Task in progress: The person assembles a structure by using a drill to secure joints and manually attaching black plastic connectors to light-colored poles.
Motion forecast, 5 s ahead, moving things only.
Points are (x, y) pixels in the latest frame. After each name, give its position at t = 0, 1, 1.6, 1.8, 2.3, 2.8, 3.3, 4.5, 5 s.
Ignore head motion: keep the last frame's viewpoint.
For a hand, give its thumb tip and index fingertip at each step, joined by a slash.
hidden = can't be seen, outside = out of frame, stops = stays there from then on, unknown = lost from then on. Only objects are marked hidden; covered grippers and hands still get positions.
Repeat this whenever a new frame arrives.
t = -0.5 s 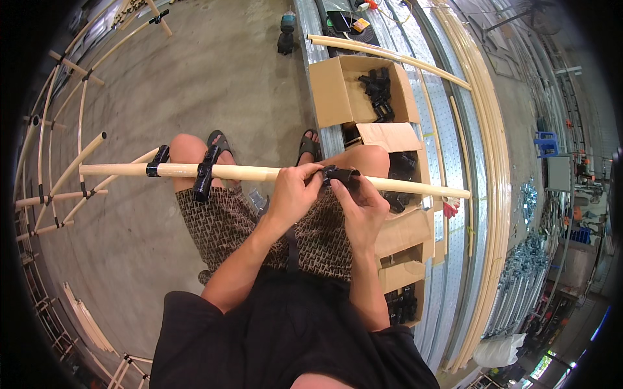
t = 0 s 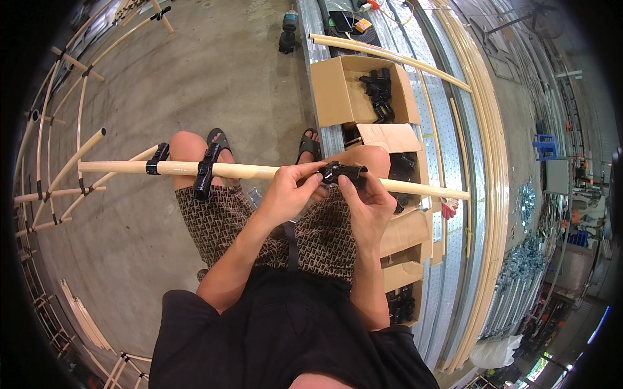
long black plastic connector: (343, 174) (329, 174) (276, 211) (279, 224) (290, 228) (282, 227) (294, 244) (320, 242) (325, 243)
small black connector piece: hidden hidden hidden hidden hidden hidden (382, 241) (354, 234) (350, 236)
left hand: (320, 176)/(327, 164) (308, 172)/(311, 162) (281, 197)/(283, 196) (285, 205)/(287, 206) (297, 214)/(299, 212) (286, 214)/(288, 213) (299, 226)/(302, 225) (320, 228)/(333, 220) (326, 230)/(336, 223)
right hand: (344, 180)/(351, 168) (326, 183)/(340, 174) (398, 244)/(403, 247) (372, 239)/(380, 244) (365, 216)/(371, 211) (363, 252)/(364, 252) (383, 246)/(383, 247) (364, 248)/(366, 236) (361, 243)/(361, 235)

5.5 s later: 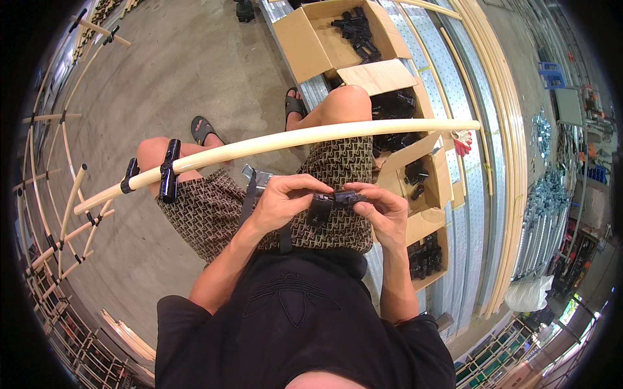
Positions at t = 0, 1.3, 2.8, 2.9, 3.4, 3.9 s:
long black plastic connector: (320, 208) (316, 189) (324, 203) (327, 201) (325, 203) (311, 219)
small black connector piece: (347, 199) (335, 192) (340, 189) (343, 191) (339, 190) (330, 204)
left hand: (316, 198)/(326, 190) (314, 201)/(302, 189) (312, 204)/(330, 182) (316, 202)/(334, 184) (313, 199)/(329, 185) (300, 207)/(321, 195)
right hand: (356, 207)/(355, 195) (349, 205)/(349, 199) (342, 204)/(352, 200) (341, 206)/(351, 199) (338, 200)/(337, 175) (333, 208)/(328, 195)

